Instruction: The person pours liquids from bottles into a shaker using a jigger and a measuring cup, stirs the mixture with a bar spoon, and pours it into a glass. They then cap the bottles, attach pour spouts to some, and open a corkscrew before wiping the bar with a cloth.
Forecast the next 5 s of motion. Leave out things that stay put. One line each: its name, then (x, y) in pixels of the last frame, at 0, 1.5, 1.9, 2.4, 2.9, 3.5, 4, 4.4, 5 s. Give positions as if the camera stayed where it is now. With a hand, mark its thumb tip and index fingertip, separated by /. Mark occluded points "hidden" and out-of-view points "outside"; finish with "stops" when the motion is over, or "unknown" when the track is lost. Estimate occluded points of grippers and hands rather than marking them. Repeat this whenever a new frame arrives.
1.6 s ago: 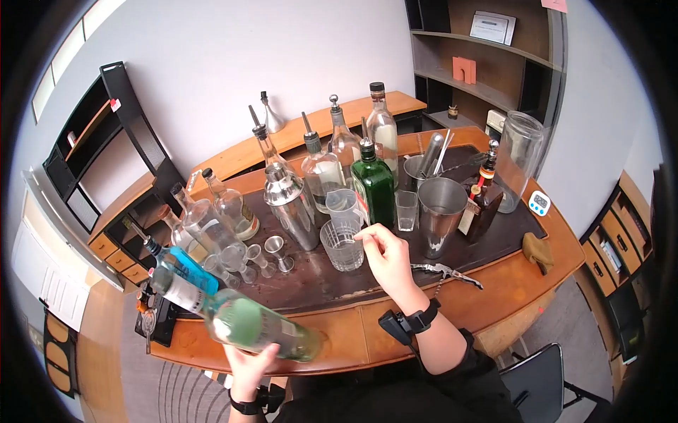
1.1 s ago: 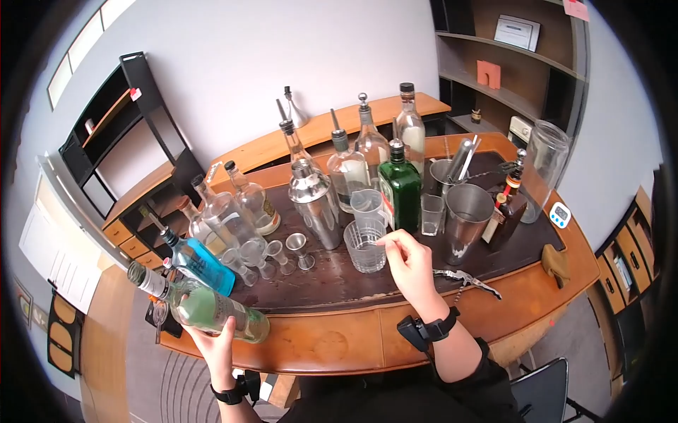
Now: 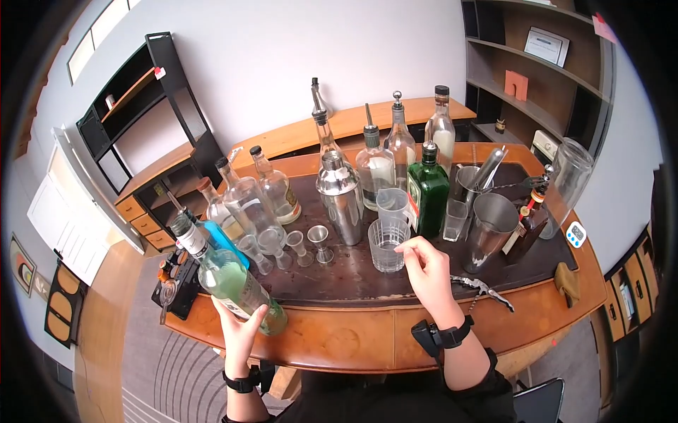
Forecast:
pale green Bacardi rum bottle: (233, 283) (282, 240) stops
clear plastic measuring cup: (392, 205) (392, 205) (392, 205) (392, 205) (382, 207) (393, 208) (396, 298) (397, 305) (397, 305)
left hand: (264, 307)/(222, 280) (270, 253)/(257, 235) (226, 257)/(244, 254) (217, 255)/(234, 254) (219, 254)/(236, 253) (219, 253)/(237, 252) (224, 251)/(241, 251) stops
right hand: (406, 250)/(400, 251) (402, 252)/(399, 252) (419, 234)/(416, 227) (389, 207)/(398, 225) (384, 203)/(400, 229) (412, 248)/(405, 236) (417, 340)/(400, 339) (433, 333)/(426, 329) (471, 247)/(501, 222)

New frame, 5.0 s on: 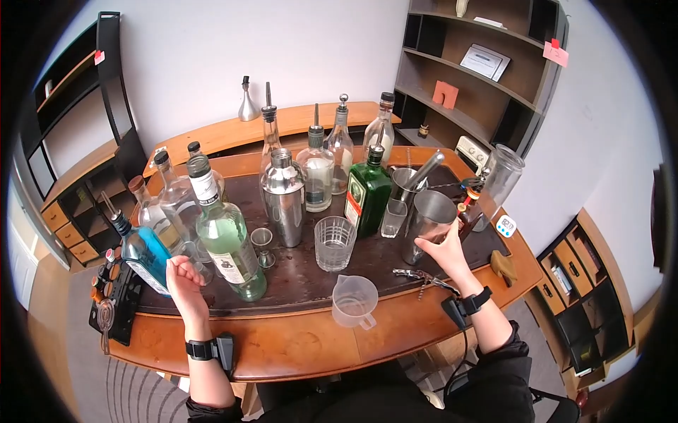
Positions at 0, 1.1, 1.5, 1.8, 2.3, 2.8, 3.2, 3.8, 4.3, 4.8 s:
squat clear whisky bottle with yellow and red labels: (154, 215) (154, 215) (154, 215) (154, 215) (154, 215) (154, 215) (154, 215) (154, 215) (156, 219) (132, 209)
cork stopper with brown top: (137, 183) (137, 183) (137, 183) (137, 183) (137, 183) (137, 183) (137, 183) (137, 183) (136, 182) (98, 183)
left hand: (166, 260)/(183, 260) (170, 261)/(184, 261) (140, 283)/(156, 283) (142, 282)/(156, 282) (141, 282)/(143, 278) (139, 255)/(110, 255) (108, 221)/(114, 221) (154, 229)/(150, 200) (161, 224)/(144, 200) (130, 206)/(115, 202)
right hand: (417, 241)/(442, 217) (421, 240)/(445, 210) (442, 238)/(463, 211) (438, 275)/(435, 262) (421, 293)/(413, 290) (418, 301)/(406, 302) (445, 300)/(426, 310) (488, 289)/(465, 297) (477, 286)/(455, 294) unknown

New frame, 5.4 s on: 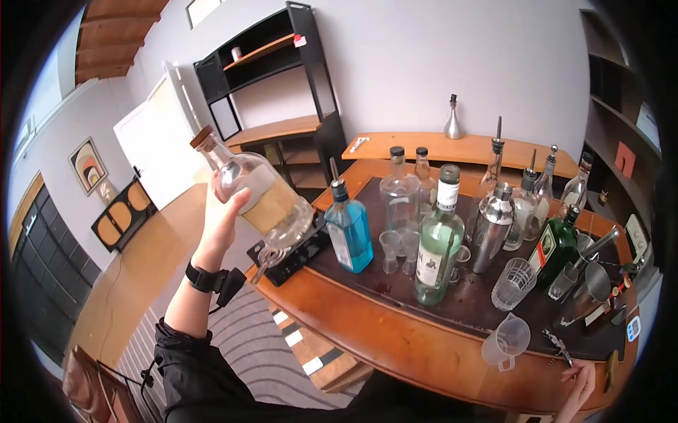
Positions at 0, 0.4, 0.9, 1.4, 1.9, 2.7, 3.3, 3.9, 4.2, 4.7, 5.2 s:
squat clear whisky bottle with yellow and red labels: (260, 196) (358, 322) (437, 351) (427, 359) (429, 357) (435, 351) (440, 342) (458, 350) (453, 355) (453, 364) (461, 366)
cork stopper with brown top: (201, 137) (327, 263) (443, 319) (445, 337) (457, 337) (567, 254) (600, 305) (593, 306) stops
left hand: (245, 191)/(228, 164) (362, 350)/(341, 282) (440, 379)/(435, 316) (440, 379)/(413, 324) (439, 377)/(415, 325) (442, 379)/(413, 319) (440, 370)/(424, 307) (448, 373)/(475, 315) (450, 374)/(469, 324) (474, 368)/(464, 332) (488, 355)/(469, 337)
right hand: (588, 364)/(574, 361) (568, 361)/(556, 360) (501, 341)/(499, 310) (418, 343)/(453, 312) (438, 344)/(453, 316) (580, 280)/(575, 248) (608, 290)/(592, 289) (603, 291)/(586, 292) stops

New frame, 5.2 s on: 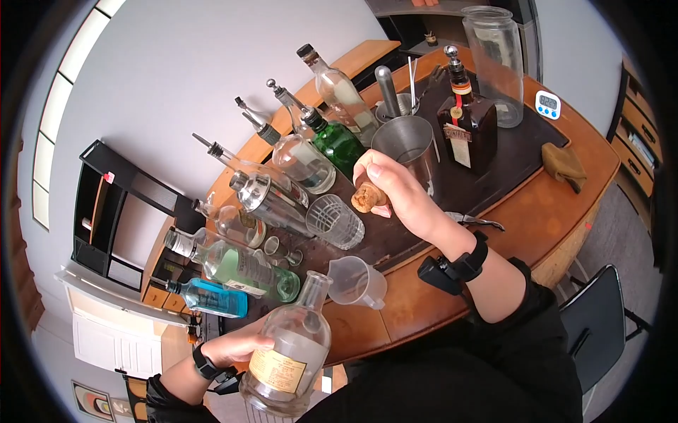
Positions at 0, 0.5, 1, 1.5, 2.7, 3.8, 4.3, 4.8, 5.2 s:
squat clear whisky bottle with yellow and red labels: (288, 353) (289, 355) (284, 351) (279, 348) (271, 344) (291, 336) (297, 336) stops
cork stopper with brown top: (368, 197) (367, 196) (363, 196) (362, 196) (361, 196) (385, 183) (241, 320) (265, 310) (281, 303)
left hand: (274, 342)/(303, 314) (272, 329)/(312, 329) (268, 308)/(312, 334) (250, 298)/(312, 327) (248, 298)/(319, 325) (310, 361)/(257, 324) (305, 366)/(255, 330) (295, 369)/(251, 334) (296, 370)/(247, 334)
right hand: (370, 166)/(358, 184) (368, 166)/(358, 183) (366, 168)/(358, 186) (367, 169)/(358, 185) (366, 170)/(357, 187) (367, 164)/(360, 181) (213, 355)/(195, 330) (243, 352)/(211, 338) (233, 360)/(188, 329)

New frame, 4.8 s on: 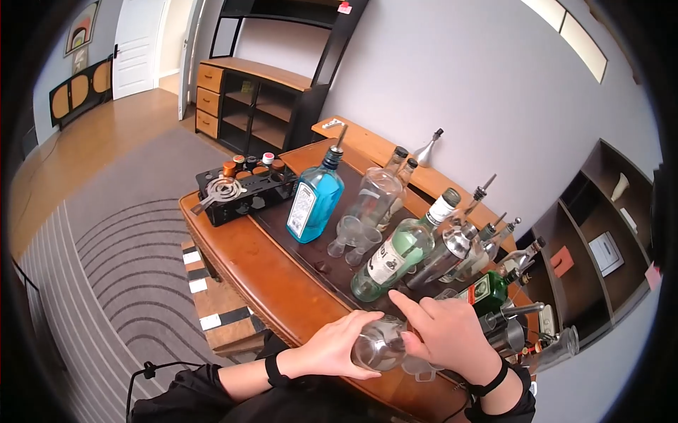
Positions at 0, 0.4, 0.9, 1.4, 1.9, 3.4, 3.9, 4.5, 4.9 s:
pale green Bacardi rum bottle: (398, 254) (398, 254) (398, 254) (398, 254) (398, 254) (398, 254) (398, 254) (397, 257) (369, 295)
squat clear whisky bottle with yellow and red labels: (379, 344) (383, 344) (304, 269) (300, 119) (327, 148) (328, 164) stops
cork stopper with brown top: (435, 326) (421, 326) (308, 185) (293, 59) (327, 103) (339, 136) stops
left hand: (377, 372)/(381, 314) (381, 375)/(385, 313) (311, 298)/(287, 221) (313, 115)/(279, 88) (334, 150)/(315, 127) (374, 183)/(376, 171) (416, 256)/(410, 206) (421, 274)/(410, 236) (393, 326)/(377, 266)
right hand: (405, 337)/(396, 295) (413, 343)/(425, 281) (496, 330)/(502, 314) (485, 341)/(491, 326) (483, 343)/(489, 327) (479, 342)/(484, 330) (480, 342)/(485, 333) (477, 341)/(480, 333) (473, 340)/(477, 332)

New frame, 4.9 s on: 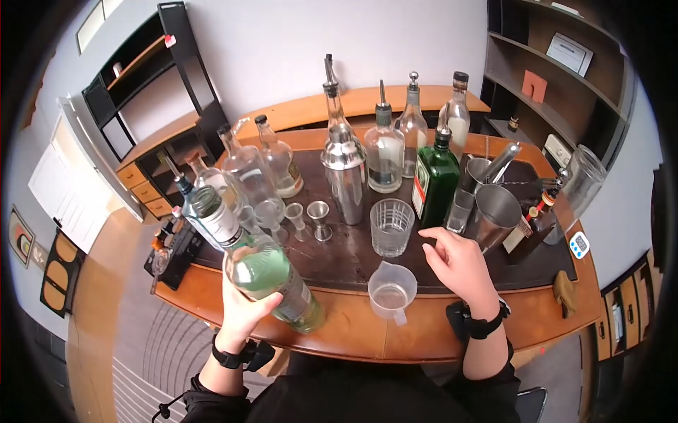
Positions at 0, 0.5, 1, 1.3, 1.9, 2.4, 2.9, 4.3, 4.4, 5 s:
pale green Bacardi rum bottle: (265, 275) (266, 277) (280, 270) (271, 272) (265, 271) (260, 270) stops
clear plastic measuring cup: (392, 291) (392, 291) (392, 291) (388, 286) (379, 234) (308, 172) (264, 157) (230, 153) (231, 151) (222, 147)
left hand: (281, 298)/(244, 248) (287, 305)/(248, 256) (290, 318)/(253, 266) (278, 319)/(232, 252) (268, 299)/(238, 246) (265, 301)/(232, 247) stops
right hand: (427, 250)/(427, 238) (428, 249)/(431, 249) (399, 332)/(412, 322) (399, 314)/(404, 310) (411, 228)/(412, 244) (275, 97)/(304, 134) (198, 91)/(235, 109) (156, 120)/(188, 108) (159, 120)/(189, 105) (153, 124)/(179, 97)

